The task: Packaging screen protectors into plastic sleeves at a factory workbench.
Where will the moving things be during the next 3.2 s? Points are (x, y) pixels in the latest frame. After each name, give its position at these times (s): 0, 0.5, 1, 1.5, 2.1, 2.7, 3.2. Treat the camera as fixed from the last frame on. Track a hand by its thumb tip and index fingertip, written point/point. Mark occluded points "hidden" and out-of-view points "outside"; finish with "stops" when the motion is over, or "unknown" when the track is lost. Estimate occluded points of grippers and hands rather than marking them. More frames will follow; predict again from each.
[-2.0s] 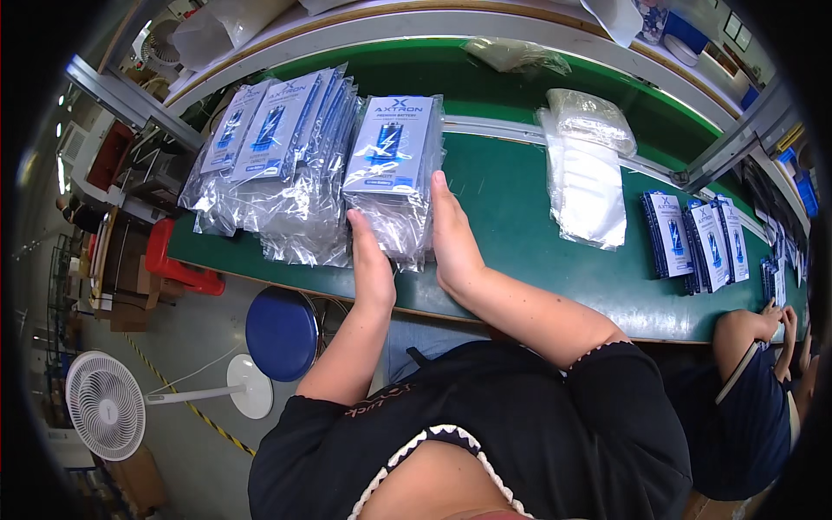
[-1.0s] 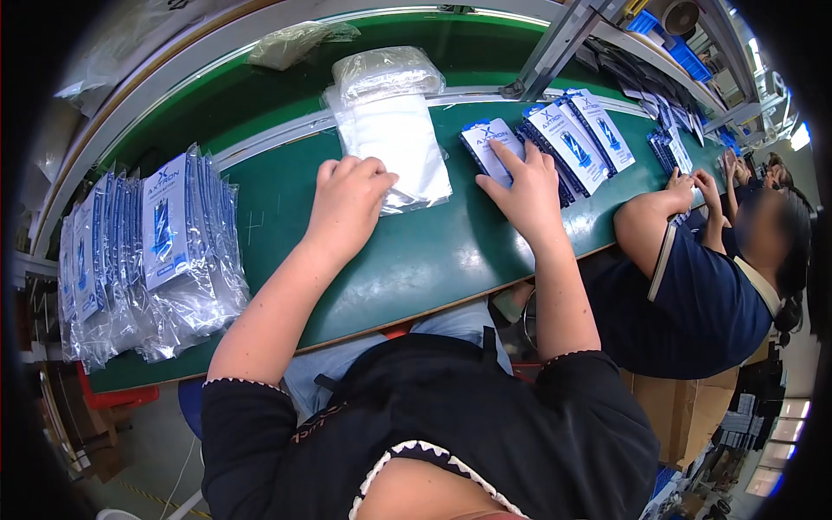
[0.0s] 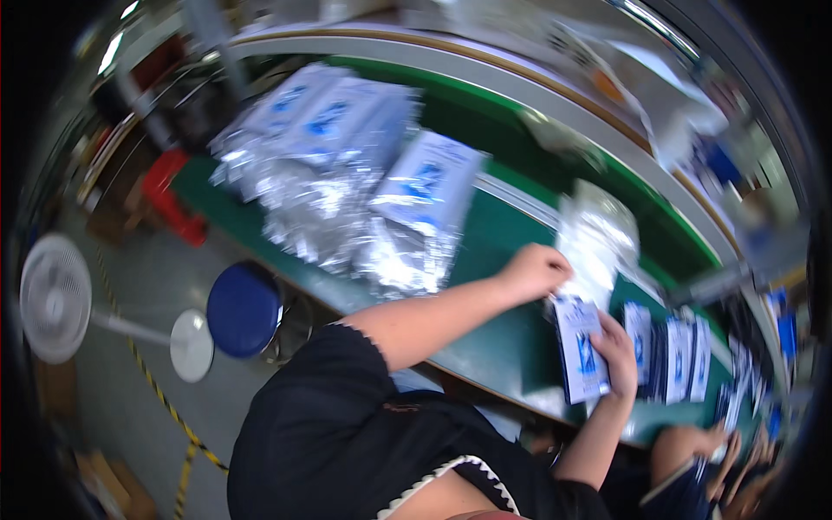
blue and white Axtron box: (581, 348) (589, 329) (590, 296) (573, 353) (522, 346) (509, 322) (427, 165)
clear plastic sleeve: (578, 276) (595, 276) (591, 280) (566, 354) (508, 346) (500, 326) (425, 191)
left hand: (568, 276)/(570, 276) (577, 299)/(581, 287) (581, 316)/(594, 309) (550, 330)/(563, 330) (474, 352)/(510, 316) (483, 330)/(511, 282) (442, 204)/(460, 171)
right hand: (592, 336)/(589, 309) (611, 321)/(606, 331) (580, 347)/(632, 303) (516, 373)/(518, 352) (577, 344)/(579, 332) (520, 346)/(540, 308) (570, 356)/(577, 335)

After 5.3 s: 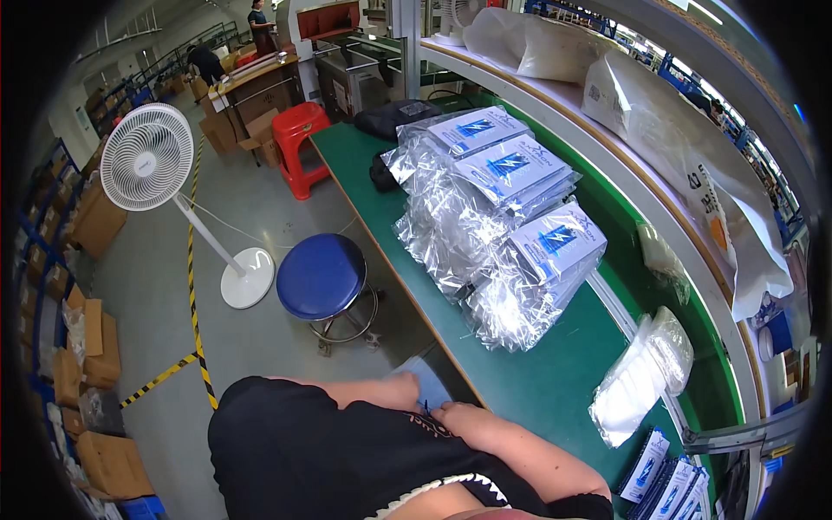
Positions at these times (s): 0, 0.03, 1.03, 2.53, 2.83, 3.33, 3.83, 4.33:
blue and white Axtron box: (646, 467) (646, 467) (646, 467) (613, 443) (604, 446) (617, 435) (626, 397) (613, 441)
clear plastic sleeve: hidden hidden hidden (639, 383) (637, 383) (639, 394) (631, 376) (606, 444)
left hand: (426, 383)/(410, 356) (424, 395)/(412, 367) (521, 438)/(520, 434) (622, 403)/(628, 397) (623, 388)/(625, 388) (619, 408)/(631, 402) (633, 385)/(646, 377) (633, 411)/(625, 440)
right hand: (449, 426)/(437, 416) (450, 426)/(437, 416) (590, 463)/(591, 452) (631, 438)/(634, 417) (624, 446)/(632, 426) (637, 438)/(631, 437) (603, 437)/(650, 417) (622, 450)/(636, 433)

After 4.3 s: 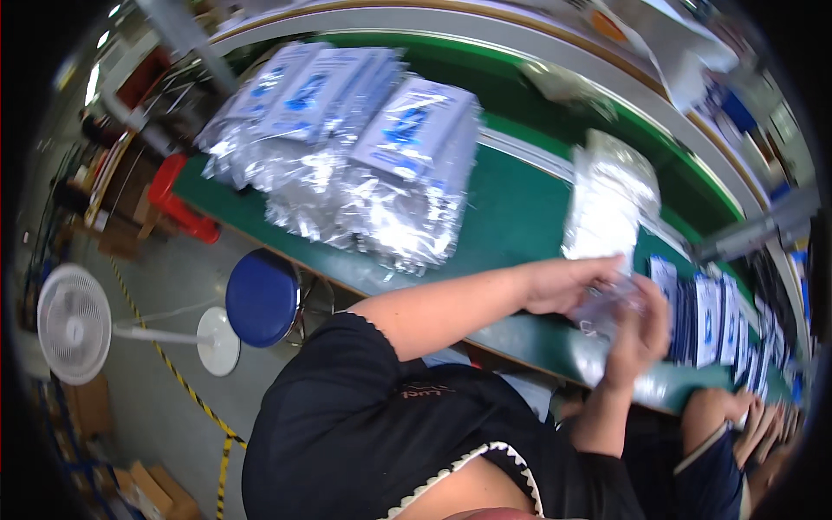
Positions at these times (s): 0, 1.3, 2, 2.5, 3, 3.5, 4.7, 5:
blue and white Axtron box: (611, 302) (429, 125) (417, 120) stops
clear plastic sleeve: (606, 307) (418, 147) (407, 142) stops
blue and white Axtron box: (663, 283) (642, 304) (666, 328) (629, 332) (613, 301) (617, 284) (621, 310) (614, 291)
clear plastic sleeve: hidden hidden (604, 237) (606, 238) (598, 222) (607, 229) (615, 308) (607, 289)
left hand: (616, 257)/(625, 289) (438, 164)/(434, 116) (580, 255)/(594, 250) (604, 246)/(606, 242) (602, 231)/(600, 224) (600, 255)/(599, 247) (602, 271)/(610, 290) (577, 285)/(610, 269)
right hand: (627, 306)/(632, 281) (635, 312)/(660, 299) (680, 327)/(674, 305) (643, 309)/(632, 269) (624, 288)/(620, 259) (630, 275)/(629, 271) (569, 307)/(576, 281) (656, 306)/(662, 294)

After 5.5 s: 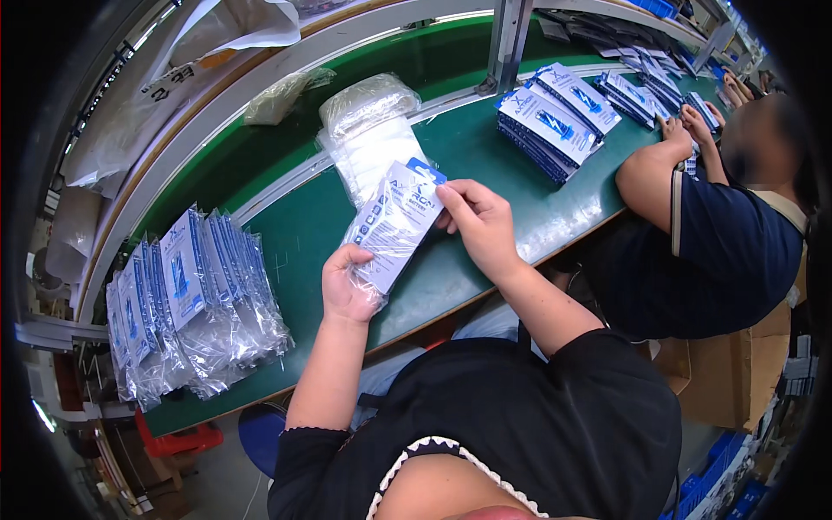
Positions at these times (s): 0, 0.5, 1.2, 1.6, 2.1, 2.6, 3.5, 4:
blue and white Axtron box: (395, 226) (293, 254) (288, 264) stops
clear plastic sleeve: (387, 237) (299, 266) (292, 276) stops
blue and white Axtron box: (550, 125) (550, 125) (489, 184) (425, 228) (425, 236) (408, 215) (452, 223) (372, 200)
clear plastic sleeve: hidden hidden (381, 177) (377, 167) (380, 171) (383, 175) (443, 232) (365, 216)
left hand: (364, 254)/(388, 210) (319, 269)/(292, 244) (384, 201)/(385, 187) (377, 212)/(375, 194) (361, 207)/(361, 199) (376, 198)/(373, 189) (380, 212)/(419, 200) (339, 243)/(332, 191)
right hand: (442, 192)/(437, 193) (525, 132)/(540, 112) (480, 159)/(449, 167) (415, 205)/(395, 190) (418, 214)/(405, 189) (417, 199)/(423, 204) (381, 267)/(365, 259) (455, 183)/(458, 158)

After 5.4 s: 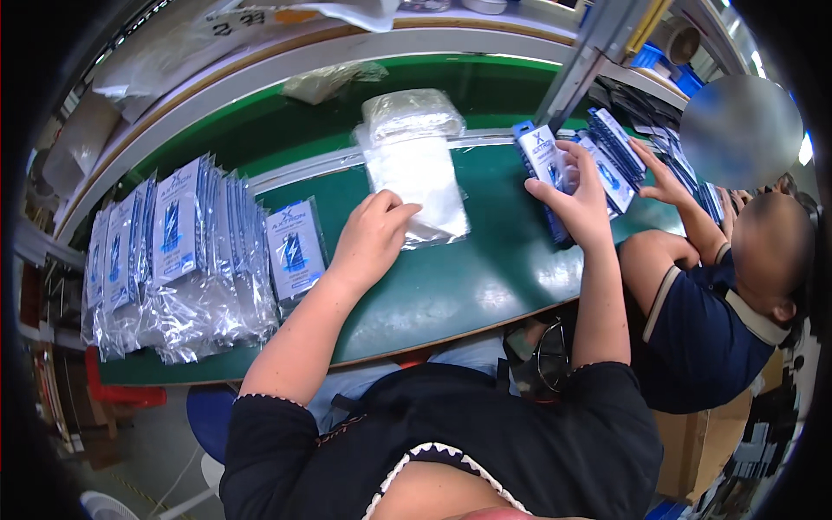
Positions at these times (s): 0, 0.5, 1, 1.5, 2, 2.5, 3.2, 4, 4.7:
blue and white Axtron box: (546, 175) (478, 274) (439, 277) (430, 262) (406, 253) (477, 218) (418, 234) (297, 248) (297, 248)
clear plastic sleeve: (419, 192) (418, 190) (418, 187) (426, 195) (411, 198) (474, 231) (403, 248) (299, 263) (299, 263)
blue and white Axtron box: hidden hidden (597, 160) (597, 160) (597, 160) (597, 160) (597, 160) (588, 147) (446, 282)
left hand: (405, 226)/(418, 210) (407, 219)/(409, 210) (395, 215)/(397, 212) (397, 233)/(407, 223) (403, 224)/(409, 210) (412, 248)/(448, 253) (377, 256)/(424, 220) (401, 258)/(413, 235) (403, 216)/(409, 204)
right hand: (542, 179)/(557, 149) (483, 252)/(449, 218) (450, 256)/(432, 230) (443, 244)/(447, 227) (428, 253)/(428, 251) (505, 232)/(517, 190) (473, 222)/(508, 174) (576, 149)/(621, 135) (438, 264)/(416, 224)

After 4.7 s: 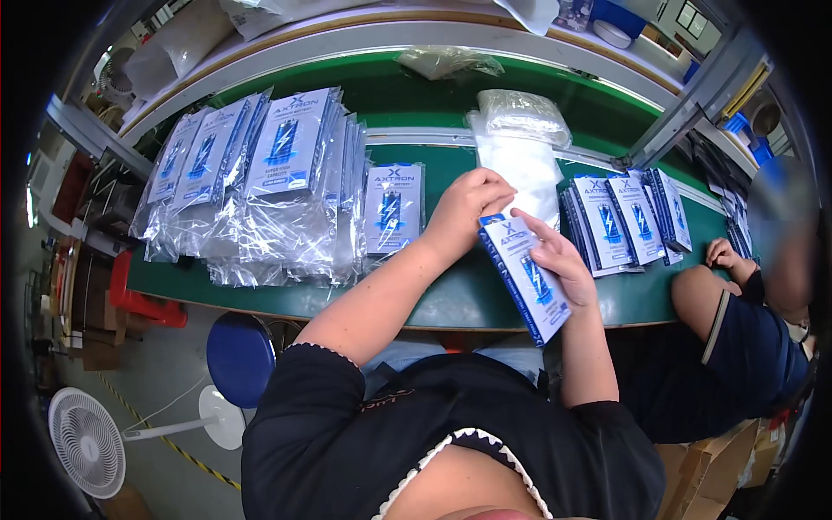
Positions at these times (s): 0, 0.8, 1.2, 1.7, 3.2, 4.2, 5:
blue and white Axtron box: (525, 276) (509, 246) (494, 241) (540, 135) (312, 106) (323, 114) (323, 114)
clear plastic sleeve: (520, 182) (524, 180) (510, 179) (538, 155) (313, 130) (326, 143) (326, 143)
blue and white Axtron box: (637, 218) (637, 218) (637, 218) (637, 218) (634, 206) (552, 244) (562, 255)
left hand: (505, 203)/(513, 194) (490, 211)/(502, 194) (514, 214)/(510, 203) (522, 231)/(540, 212) (334, 137)/(303, 105) (502, 234)/(510, 228) (509, 209)/(512, 204)
right hand: (532, 254)/(514, 213) (534, 230)/(536, 214) (524, 239)/(517, 243) (551, 220)/(592, 175) (618, 216)/(630, 194) (591, 221)/(531, 214) (564, 237)/(531, 222)

